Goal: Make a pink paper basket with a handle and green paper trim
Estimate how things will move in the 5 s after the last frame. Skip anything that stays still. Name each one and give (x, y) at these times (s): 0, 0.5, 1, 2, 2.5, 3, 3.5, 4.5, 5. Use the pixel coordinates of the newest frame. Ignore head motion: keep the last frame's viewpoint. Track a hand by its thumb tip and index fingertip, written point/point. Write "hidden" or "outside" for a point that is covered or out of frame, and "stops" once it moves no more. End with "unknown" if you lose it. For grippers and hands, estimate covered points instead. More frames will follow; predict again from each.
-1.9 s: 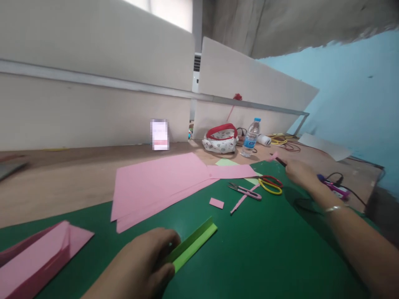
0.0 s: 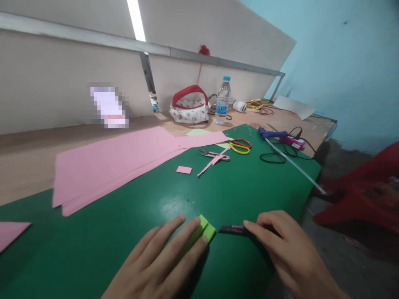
folded green paper strip: (198, 233) (176, 218) (176, 214) (175, 213) (174, 212) (174, 213) (173, 209) (172, 216) (171, 215)
pink craft knife: (239, 230) (212, 214) (204, 209) (199, 210) (197, 212) (196, 213) (194, 214) stops
left hand: (186, 271)/(207, 247) (148, 252)/(179, 231) (162, 255)/(181, 223) (152, 239)/(186, 220) (151, 236)/(185, 220) (147, 240)/(186, 219) (159, 238)/(185, 217) (163, 238)/(179, 234) (165, 233)/(178, 233)
right hand: (262, 239)/(241, 225) (235, 218)/(214, 211) (222, 211)/(206, 204) (213, 213)/(200, 206) (212, 215)/(197, 208) (209, 215)/(198, 210) (207, 217)/(195, 211) (203, 214)/(201, 217) (207, 218)/(192, 213)

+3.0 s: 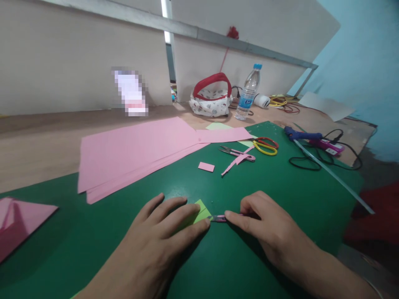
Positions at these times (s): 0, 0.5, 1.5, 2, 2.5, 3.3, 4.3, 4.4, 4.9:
pink craft knife: (223, 218) (221, 219) (221, 220) (219, 221) (221, 221) (220, 224) (218, 224) stops
left hand: (171, 240)/(214, 224) (183, 240)/(212, 221) (190, 242)/(205, 239) (193, 238)/(204, 239) (192, 238)/(205, 239) (189, 238)/(205, 237) (187, 238)/(193, 249) (188, 239)/(193, 250) (188, 238)/(195, 248)
right hand: (239, 223)/(224, 215) (237, 225)/(222, 216) (233, 221)/(227, 223) (237, 226)/(219, 217) (234, 221)/(235, 225) (231, 223)/(246, 235) (231, 234)/(220, 226) (230, 235)/(219, 227) (230, 233)/(224, 227)

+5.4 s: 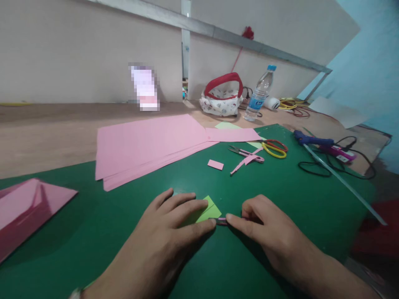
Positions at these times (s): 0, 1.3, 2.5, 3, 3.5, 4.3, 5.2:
folded green paper strip: (205, 213) (201, 211) (201, 210) (200, 209) (200, 209) (200, 210) (189, 223)
pink craft knife: (224, 221) (226, 220) (225, 221) (221, 225) (223, 226) (215, 231) (210, 236)
left hand: (201, 233)/(223, 225) (190, 231)/(224, 219) (195, 228)/(222, 216) (195, 228)/(222, 215) (193, 229)/(222, 215) (186, 230)/(221, 215) (176, 252)/(203, 233)
right hand: (238, 232)/(229, 225) (244, 227)/(227, 220) (241, 228)/(233, 223) (240, 235)/(223, 228) (237, 233)/(235, 230) (227, 242)/(227, 236) (226, 244)/(217, 237)

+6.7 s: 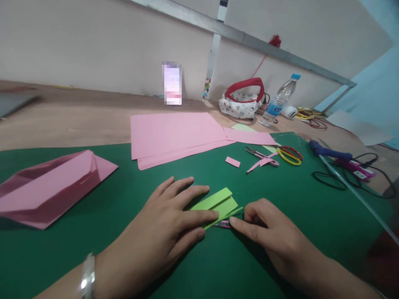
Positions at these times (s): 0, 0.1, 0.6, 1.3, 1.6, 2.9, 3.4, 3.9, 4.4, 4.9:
pink craft knife: (226, 224) (224, 225) (232, 218) (224, 223) (225, 224) (222, 228) (224, 224) (227, 228) (224, 230) (219, 232)
left hand: (202, 228)/(222, 219) (203, 228)/(220, 220) (200, 225)/(216, 211) (198, 226)/(224, 228) (199, 224)/(226, 226) (197, 225)/(222, 221) (198, 225)/(223, 219) (200, 226)/(223, 226) (197, 225)/(226, 222) (199, 226)/(228, 224)
right hand: (243, 234)/(231, 227) (238, 236)/(231, 230) (251, 225)/(232, 214) (244, 231)/(225, 220) (248, 230)/(228, 220) (235, 239)/(237, 239) (238, 234)/(235, 233) (243, 240)/(239, 236) (236, 241)/(241, 242) (231, 238)/(244, 246)

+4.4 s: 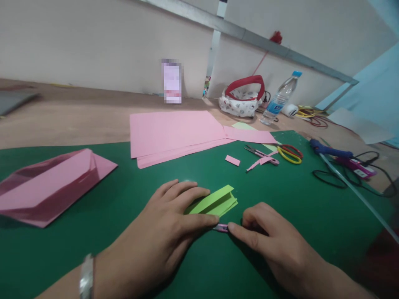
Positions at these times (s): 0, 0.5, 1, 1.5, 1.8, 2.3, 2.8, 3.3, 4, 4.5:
pink craft knife: (224, 228) (219, 230) (215, 225) (216, 223) (216, 223) (215, 228) (214, 228) (210, 231) (216, 220) (220, 221)
left hand: (197, 223)/(226, 220) (199, 224)/(227, 223) (202, 219)/(224, 217) (185, 227)/(216, 221) (185, 230)/(218, 221) (186, 232)/(217, 224) (186, 231)/(217, 223) (187, 230)/(217, 224) (187, 234)/(215, 213) (189, 236)/(215, 215)
right hand: (236, 239)/(241, 240) (231, 235)/(243, 244) (232, 237)/(218, 229) (232, 235)/(221, 225) (231, 235)/(224, 228) (229, 240)/(232, 238) (226, 228)/(237, 237) (223, 244)/(223, 238) (235, 231)/(217, 220) (238, 228)/(225, 223)

